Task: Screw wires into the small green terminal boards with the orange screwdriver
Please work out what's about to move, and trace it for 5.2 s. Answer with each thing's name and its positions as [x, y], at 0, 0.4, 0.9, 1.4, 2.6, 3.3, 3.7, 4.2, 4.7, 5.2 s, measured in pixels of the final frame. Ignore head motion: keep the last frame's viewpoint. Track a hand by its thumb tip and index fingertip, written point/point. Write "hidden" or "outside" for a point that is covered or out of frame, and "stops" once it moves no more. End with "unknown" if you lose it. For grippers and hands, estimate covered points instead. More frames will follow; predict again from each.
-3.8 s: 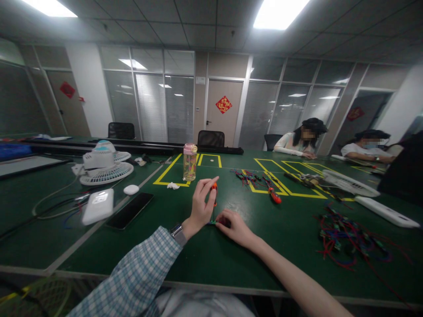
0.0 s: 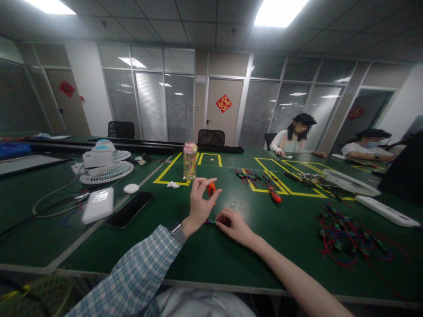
left hand: [219, 189]/[216, 180] [211, 187]/[215, 177] [211, 186]/[216, 178] [216, 187]/[216, 178] [211, 186]/[215, 180] [214, 186]/[215, 181] [210, 184]/[215, 179] [212, 185]/[215, 177] [212, 185]/[215, 179] [215, 186]/[217, 181]

